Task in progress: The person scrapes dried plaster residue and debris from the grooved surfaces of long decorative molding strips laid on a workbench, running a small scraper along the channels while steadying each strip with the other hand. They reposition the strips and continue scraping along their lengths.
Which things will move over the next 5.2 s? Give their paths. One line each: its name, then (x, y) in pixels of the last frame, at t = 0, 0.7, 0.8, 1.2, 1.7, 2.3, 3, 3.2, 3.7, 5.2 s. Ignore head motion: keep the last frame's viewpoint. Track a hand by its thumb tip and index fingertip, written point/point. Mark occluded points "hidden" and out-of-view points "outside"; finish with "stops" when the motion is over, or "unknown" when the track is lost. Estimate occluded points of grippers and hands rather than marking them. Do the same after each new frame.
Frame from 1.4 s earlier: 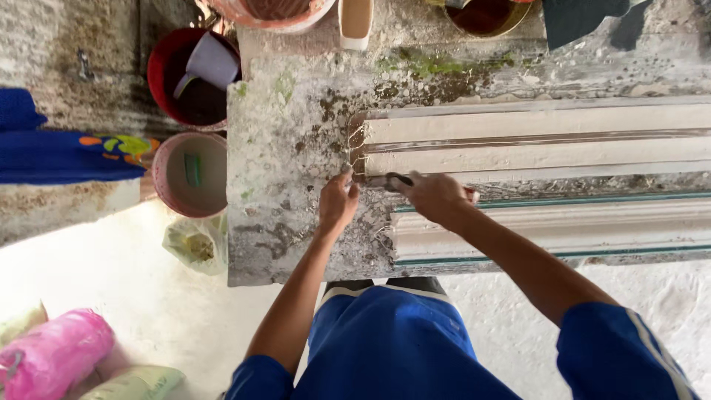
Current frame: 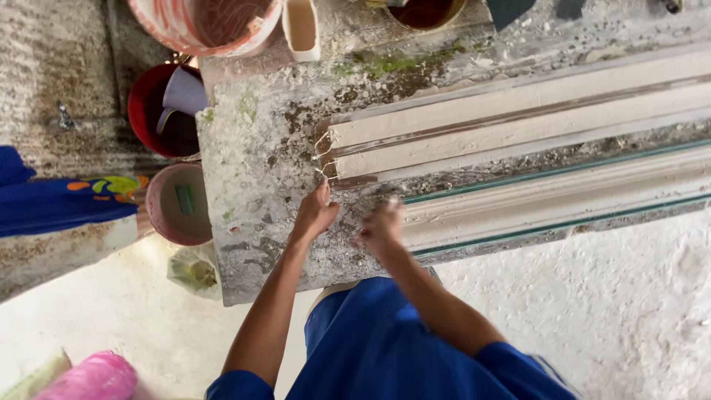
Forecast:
small red-handled scraper: (378, 222) (417, 223) (379, 215) (353, 210) (345, 216) (389, 194) (439, 193) (377, 215) (396, 210) (524, 183)
left hand: (332, 206)/(320, 177) (336, 205)/(321, 177) (334, 205)/(319, 183) (299, 205)/(291, 191) (336, 160)/(330, 145) (369, 156)/(348, 135) (375, 183)/(351, 147) (368, 196)/(350, 152) (368, 192)/(345, 144) (380, 192)/(356, 148)
right hand: (389, 199)/(378, 204) (409, 202)/(419, 186) (378, 199)/(390, 186) (363, 193)/(371, 189) (371, 184)/(384, 182) (394, 183)/(396, 184) (439, 185)/(443, 180) (396, 192)/(411, 184) (408, 195)/(413, 189) (534, 164)/(536, 163)

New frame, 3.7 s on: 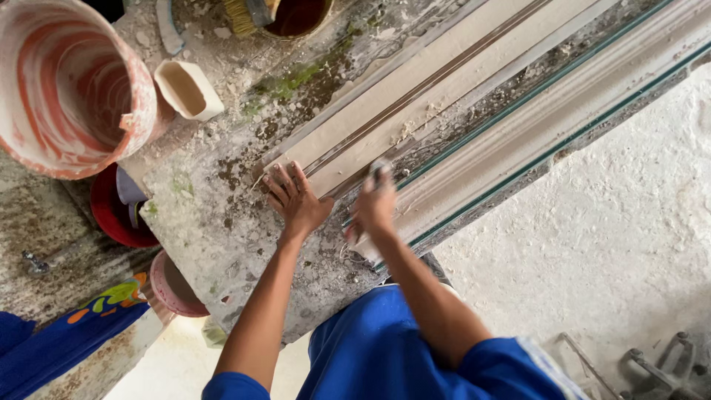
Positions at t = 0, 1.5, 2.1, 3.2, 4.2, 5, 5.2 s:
small red-handled scraper: (367, 201) (482, 118) (505, 84) (517, 88) (491, 125) (521, 88) (569, 49)
left hand: (332, 196)/(290, 159) (343, 191)/(303, 158) (359, 169)/(306, 142) (419, 148)/(371, 93) (420, 150)/(370, 97) (417, 149)/(368, 97) (412, 150)/(362, 97)
right hand: (371, 182)/(375, 173) (482, 95)/(487, 92) (505, 59)/(500, 59) (521, 62)/(518, 58) (493, 96)/(495, 88) (524, 59)/(519, 60) (572, 17)/(566, 15)

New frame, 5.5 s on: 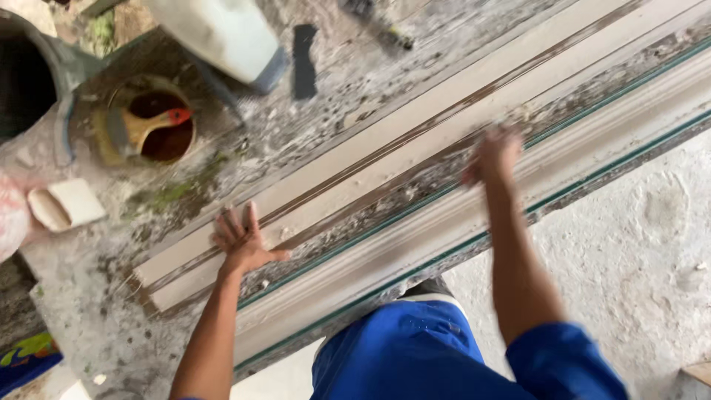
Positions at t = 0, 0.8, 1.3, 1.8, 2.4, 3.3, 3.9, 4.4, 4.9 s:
small red-handled scraper: (480, 159) (376, 228) (404, 214) (411, 209) (512, 160) (495, 150) (575, 116) (581, 106) (547, 129)
left hand: (289, 256)/(246, 204) (359, 223)/(319, 169) (362, 222)/(324, 168) (362, 222)/(325, 167) (363, 221)/(325, 167) (342, 227)/(299, 172) (464, 159)/(418, 107) stops
right hand: (489, 132)/(479, 137) (382, 200)/(394, 188) (409, 193)/(415, 186) (415, 182)/(424, 175) (509, 127)/(508, 132) (512, 113)/(515, 110) (583, 86)/(573, 90) (587, 79)/(580, 79) (554, 103)/(549, 104)

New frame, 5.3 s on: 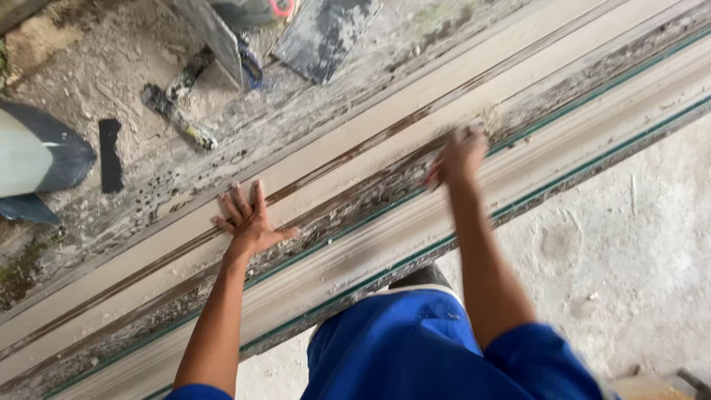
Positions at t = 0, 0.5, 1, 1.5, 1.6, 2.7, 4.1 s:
small red-handled scraper: (447, 160) (414, 179) (407, 186) (435, 176) (385, 208) (430, 179) (501, 142)
left hand: (298, 235)/(255, 184) (329, 213)/(279, 168) (336, 215)/(287, 166) (335, 217)/(288, 164) (335, 217)/(287, 165) (333, 190)/(278, 152) (399, 177)/(357, 124)
right hand: (449, 130)/(454, 128) (414, 151)/(421, 148) (401, 174)/(400, 174) (421, 170)/(421, 166) (389, 190)/(393, 184) (436, 152)/(432, 155) (504, 122)/(507, 119)

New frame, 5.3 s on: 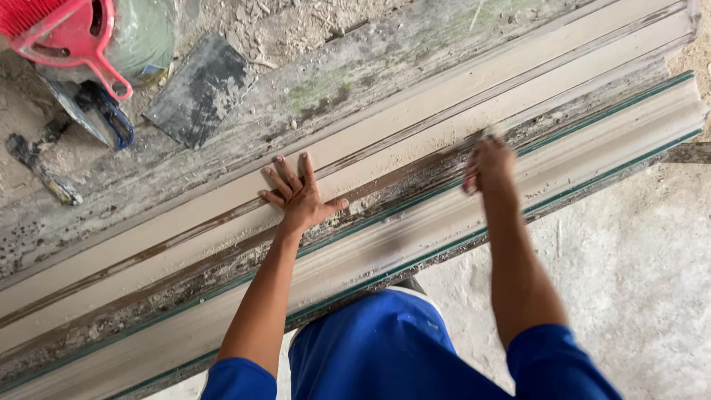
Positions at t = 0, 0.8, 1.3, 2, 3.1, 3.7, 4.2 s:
small red-handled scraper: (478, 163) (407, 202) (441, 181) (394, 204) (417, 199) (508, 151) (528, 145)
left hand: (347, 207)/(300, 157) (348, 205)/(302, 155) (349, 205)/(302, 155) (346, 162)/(305, 137) (384, 140)/(352, 118) (385, 143)/(350, 120) (383, 145)/(347, 123)
right hand: (481, 139)/(474, 138) (420, 172)/(419, 173) (445, 170)/(451, 152) (408, 169)/(418, 163) (435, 164)/(436, 159) (493, 137)/(489, 141) (511, 134)/(507, 137)

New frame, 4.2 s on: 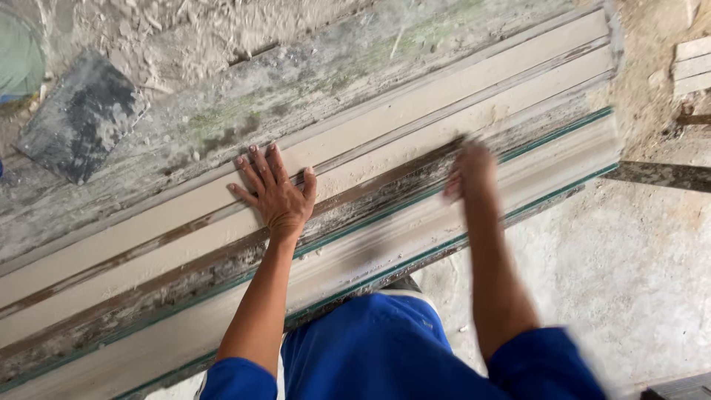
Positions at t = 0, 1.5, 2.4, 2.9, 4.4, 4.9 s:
small red-handled scraper: (460, 169) (415, 193) (459, 171) (455, 176) (535, 141) (573, 118)
left hand: (308, 172)/(270, 147) (382, 139)/(354, 108) (384, 139)/(355, 111) (383, 140)/(354, 112) (423, 122)/(392, 92) (428, 122)/(397, 93)
right hand: (444, 158)/(442, 159) (432, 156)/(440, 151) (466, 150)/(469, 141) (475, 141)/(473, 139) (544, 119)/(544, 108) (564, 103)/(561, 95)

